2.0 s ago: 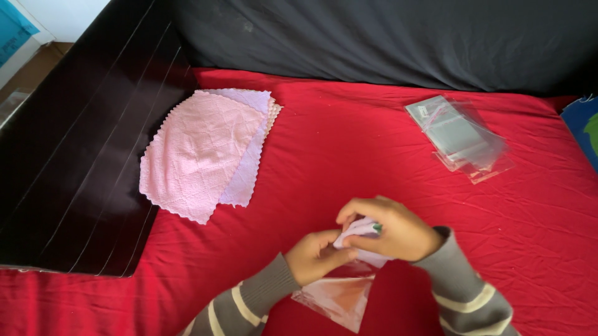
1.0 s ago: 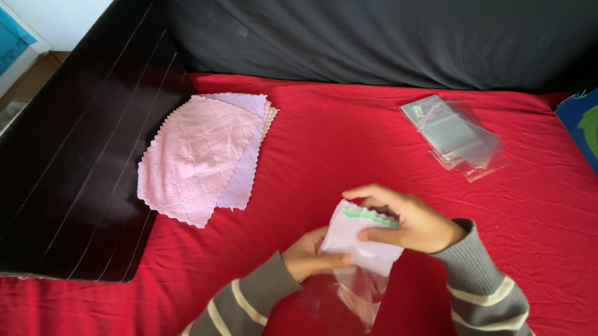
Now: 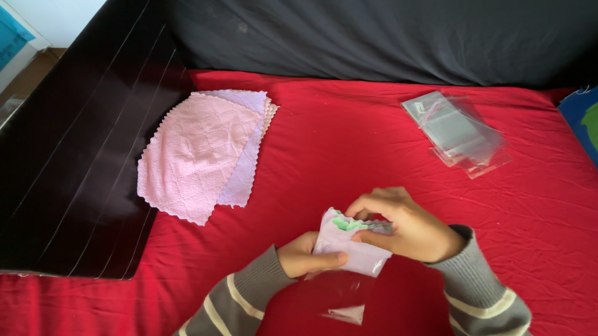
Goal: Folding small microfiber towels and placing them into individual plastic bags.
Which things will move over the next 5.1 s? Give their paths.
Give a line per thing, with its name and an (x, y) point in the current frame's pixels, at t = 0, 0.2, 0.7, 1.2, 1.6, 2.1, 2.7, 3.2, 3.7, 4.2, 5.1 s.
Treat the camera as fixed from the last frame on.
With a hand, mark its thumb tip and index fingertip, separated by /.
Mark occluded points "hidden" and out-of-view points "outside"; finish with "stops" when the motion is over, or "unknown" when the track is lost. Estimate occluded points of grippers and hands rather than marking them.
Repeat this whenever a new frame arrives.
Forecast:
folded lavender and green towel bundle: (353, 245) (354, 241) (347, 243) (348, 245) (345, 245) (349, 240) (343, 240) (347, 187) (294, 193) (298, 198) (299, 199)
clear plastic bag: (343, 274) (344, 269) (340, 269) (336, 274) (335, 270) (340, 262) (336, 258) (318, 198) (286, 182) stops
left hand: (345, 258)/(349, 254) (345, 255)/(357, 243) (347, 254)/(355, 249) (347, 259)/(357, 248) (343, 253)/(355, 241) (338, 249)/(351, 232) (346, 243)/(349, 227) (324, 214)/(335, 217) (268, 184)/(283, 164) (274, 187)/(298, 173) (279, 187)/(301, 176)
right hand: (355, 238)/(350, 222) (355, 237)/(349, 217) (348, 243)/(343, 220) (339, 235)/(327, 201) (339, 237)/(330, 202) (377, 233)/(363, 205) (359, 234)/(350, 200) (366, 192)/(371, 154) (316, 217)/(329, 184) (310, 228)/(301, 211) (288, 260)/(290, 207)

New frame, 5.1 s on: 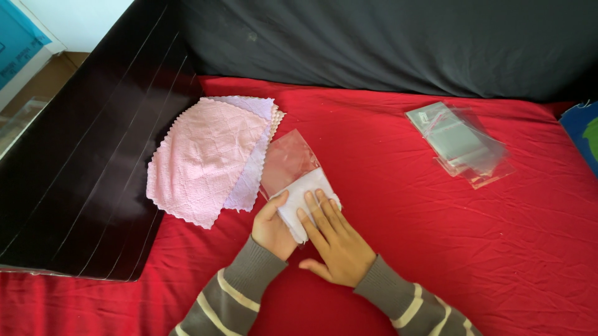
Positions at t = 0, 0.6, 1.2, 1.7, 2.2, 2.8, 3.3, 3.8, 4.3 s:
folded lavender and green towel bundle: (306, 203) (310, 201) (300, 210) (292, 202) (291, 194) (293, 189) (290, 188) (282, 184) (323, 215)
clear plastic bag: (298, 185) (304, 191) (297, 202) (296, 202) (296, 198) (303, 206) (300, 204) (292, 199) (330, 230)
left hand: (288, 191)/(309, 180) (295, 193)/(319, 185) (279, 194)/(309, 177) (280, 194)/(307, 175) (286, 197)/(309, 174) (308, 208)/(330, 186) (296, 198)/(325, 184) (292, 202)/(318, 181) (338, 244)/(340, 223)
right hand: (294, 263)/(298, 211) (320, 224)/(306, 206) (306, 242)/(298, 224) (292, 267)/(294, 220) (286, 275)/(295, 217) (293, 277)/(299, 210) (288, 275)/(295, 214) (295, 267)/(297, 215) (356, 208)/(348, 190)

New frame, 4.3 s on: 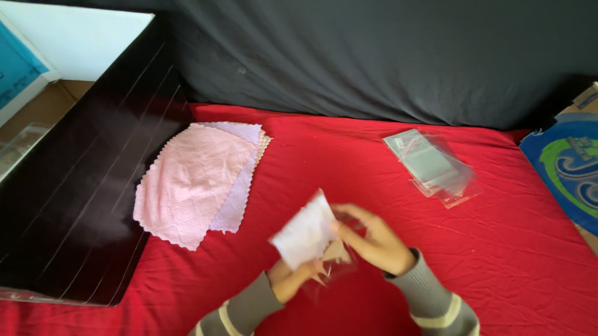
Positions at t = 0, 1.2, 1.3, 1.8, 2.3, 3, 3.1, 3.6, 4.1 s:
folded lavender and green towel bundle: (306, 233) (328, 236) (314, 230) (307, 227) (304, 225) (306, 220) (306, 221) stops
clear plastic bag: (313, 247) (332, 223) (312, 216) (307, 213) stops
left hand: (320, 262)/(323, 241) (310, 238)/(298, 241) (305, 236)/(285, 236) (317, 246)/(303, 208) (304, 244)/(301, 212) (301, 237)/(301, 208) (301, 236)/(302, 207) (297, 213)/(296, 204) (287, 211)/(289, 211)
right hand: (335, 225)/(329, 209) (347, 207)/(346, 190) (350, 204)/(345, 192) (311, 237)/(309, 212) (306, 243)/(303, 214) (305, 240)/(302, 212) (304, 237)/(302, 212) (334, 198)/(313, 197) (346, 191)/(321, 200)

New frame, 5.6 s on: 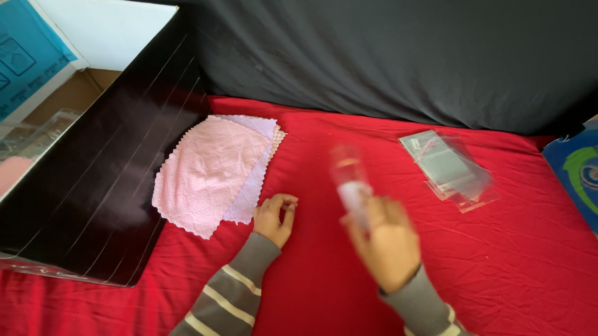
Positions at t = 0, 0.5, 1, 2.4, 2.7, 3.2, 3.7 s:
folded lavender and green towel bundle: (356, 203) (333, 225) (332, 223) (330, 228) (327, 226) (327, 232) (327, 226)
clear plastic bag: (352, 187) (331, 210) (330, 208) (327, 212) (325, 210) (325, 216) (329, 213)
left hand: (291, 209)/(296, 203) (344, 250)/(335, 208) (344, 247)/(329, 207) (305, 214)/(304, 204) (305, 209)/(295, 203) (297, 209)/(295, 200) (309, 218)/(302, 210)
right hand: (353, 222)/(362, 196) (360, 235)/(341, 212) (338, 236)/(330, 206) (350, 217)/(345, 196) (356, 214)/(343, 204) (360, 212)/(346, 204) (352, 230)/(353, 223)

